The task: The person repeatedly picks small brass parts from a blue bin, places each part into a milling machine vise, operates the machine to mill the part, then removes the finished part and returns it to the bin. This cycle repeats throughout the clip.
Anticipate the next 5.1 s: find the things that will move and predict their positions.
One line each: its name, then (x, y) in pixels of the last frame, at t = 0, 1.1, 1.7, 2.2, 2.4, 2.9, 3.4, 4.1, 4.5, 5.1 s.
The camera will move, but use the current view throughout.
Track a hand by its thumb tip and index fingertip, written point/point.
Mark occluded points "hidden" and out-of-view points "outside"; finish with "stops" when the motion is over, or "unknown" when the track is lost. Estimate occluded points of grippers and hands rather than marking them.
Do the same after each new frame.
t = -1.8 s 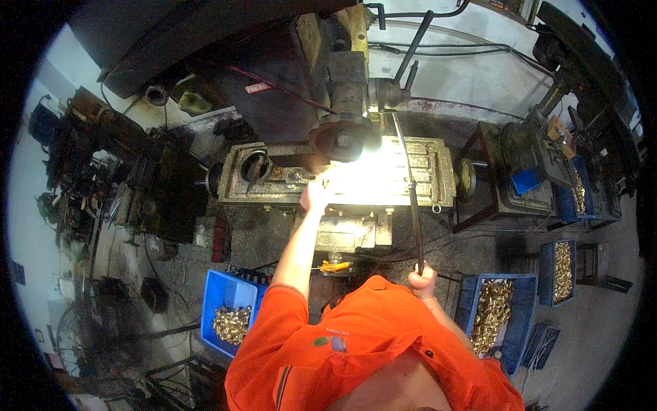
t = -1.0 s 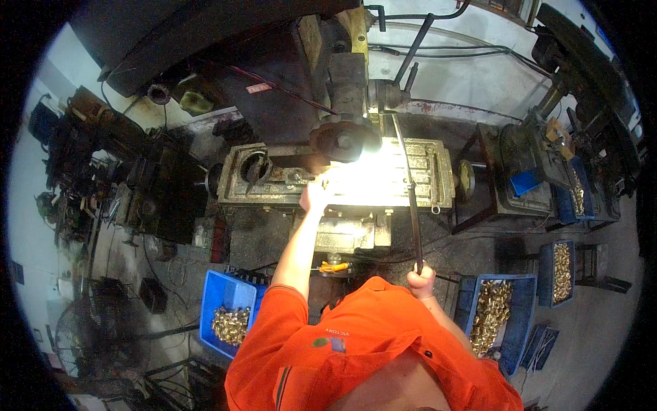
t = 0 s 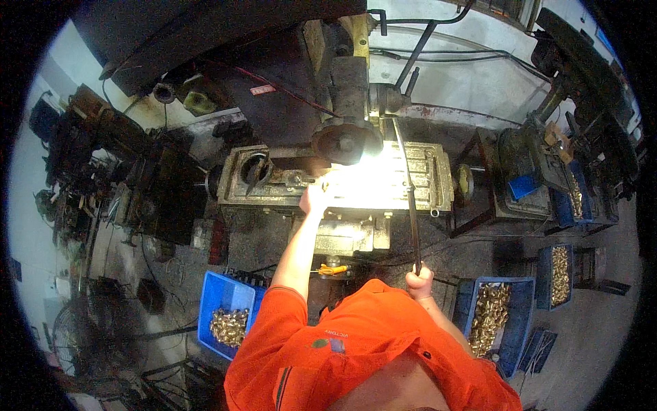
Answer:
long black feed lever: (412, 201) (411, 222) (514, 106) stops
yellow air blow gun: (332, 270) (332, 270) (332, 270) (332, 270) (332, 270) (332, 270) (332, 270) (352, 271) (375, 285) (371, 210)
small brass fitting: (324, 187) (330, 185) (327, 183) (362, 214) (377, 227) (420, 272) hidden hidden hidden hidden
left hand: (334, 187)/(322, 194) (338, 185)/(326, 192) (333, 184)/(329, 185) (345, 194)/(344, 194) (381, 228)/(376, 227) (413, 276)/(411, 268) (323, 253)/(318, 246) (340, 278)/(329, 278) (331, 271)/(332, 274) (301, 261)/(305, 255)
right hand: (413, 272)/(415, 274) (435, 311)/(438, 311) (460, 329)/(458, 315) (442, 311)/(439, 301) (418, 280)/(416, 271) (427, 286)/(422, 276) (501, 316)/(501, 317) (388, 286)/(378, 268) (384, 299)/(382, 291) (367, 226)/(378, 224)

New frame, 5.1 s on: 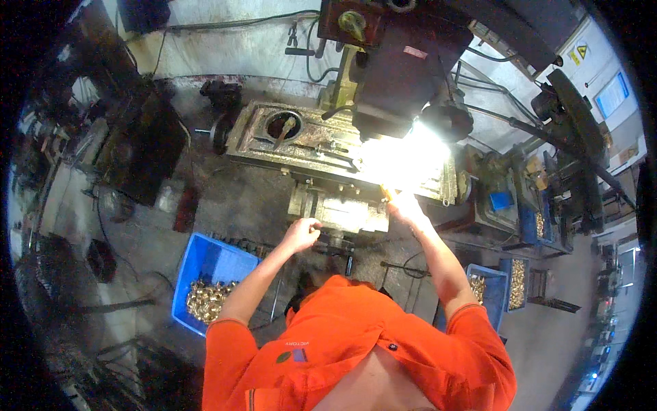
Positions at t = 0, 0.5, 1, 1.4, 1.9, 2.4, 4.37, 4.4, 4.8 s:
yellow air blow gun: (387, 192) (370, 217) (334, 240) stops
small brass fitting: hidden hidden hidden hidden hidden hidden (387, 230) (388, 229) (351, 164)
left hand: (316, 232)/(319, 226) (354, 222)/(360, 206) (326, 241)/(325, 238) (308, 233)/(306, 227) (234, 276)/(233, 276) (239, 276)/(240, 276) (386, 231)/(391, 221) (385, 230)/(391, 220) (361, 171)/(357, 164)
right hand: (389, 205)/(395, 206) (376, 227)/(374, 221) (386, 260)/(379, 246) (392, 264)/(384, 254) (369, 260)/(360, 254) (370, 269)/(363, 261) (389, 235)/(380, 223) (391, 234)/(382, 220) (417, 246)/(414, 234)

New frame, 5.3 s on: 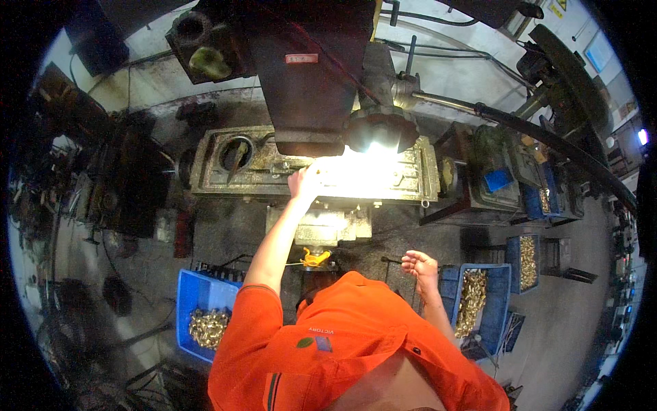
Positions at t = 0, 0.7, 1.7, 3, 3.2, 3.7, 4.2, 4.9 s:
long black feed lever: (534, 130) hidden (428, 239) (389, 202) (388, 200) (385, 199) (408, 195) (413, 197)
left hand: (325, 174)/(320, 171) (327, 176)/(313, 182) (329, 176)/(316, 177) (317, 165)/(300, 178) (315, 166)/(297, 179) (312, 169)/(292, 175) (318, 176)/(308, 174) (320, 175)/(306, 182)

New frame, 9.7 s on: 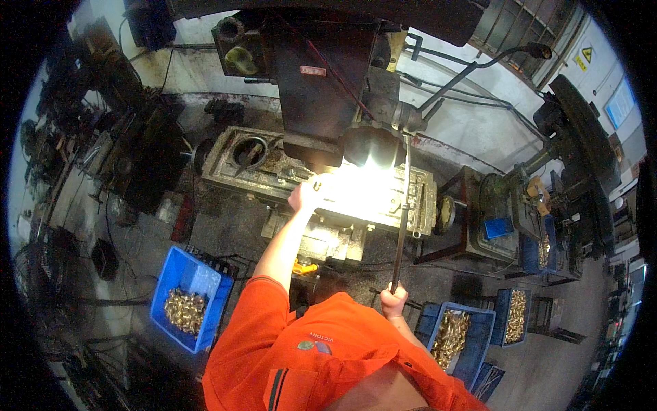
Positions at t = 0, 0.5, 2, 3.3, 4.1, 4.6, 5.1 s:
long black feed lever: (403, 218) (403, 218) (402, 217) (415, 224) (538, 156) stops
small brass fitting: (317, 186) (316, 186) (316, 187) (316, 186) (316, 187) (349, 233) (385, 282)
left hand: (326, 188)/(310, 192) (326, 187)/(311, 193) (326, 187)/(311, 192) (326, 186)/(313, 192) (324, 187)/(317, 187) (339, 198)/(334, 193) (388, 289)/(387, 280)
right hand: (385, 290)/(390, 293) (387, 289)/(389, 292) (387, 287)/(388, 290) (397, 312)/(401, 316) (460, 338)/(447, 332) (436, 322)/(431, 322) (392, 293)/(385, 279)

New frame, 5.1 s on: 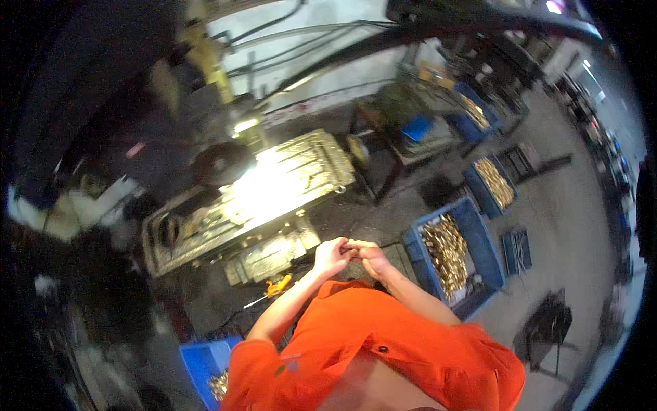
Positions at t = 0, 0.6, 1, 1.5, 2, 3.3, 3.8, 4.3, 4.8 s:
yellow air blow gun: (276, 287) (276, 287) (279, 285) (303, 269) (316, 259) (284, 279) (277, 287) stops
left hand: (354, 251)/(348, 244) (266, 285)/(258, 280) (275, 297)/(266, 295) (296, 278)/(286, 276) (258, 272)/(260, 273) (277, 289)/(273, 284) (266, 292)/(264, 289) (224, 364)/(221, 362) (234, 368)/(233, 365)
right hand: (359, 253)/(346, 245) (452, 256)/(452, 259) (454, 284)/(455, 286) (395, 257)/(383, 238) (330, 270)/(332, 266) (314, 277)/(302, 268) (356, 271)/(347, 266) (328, 275)/(322, 271) (326, 285)/(320, 281)

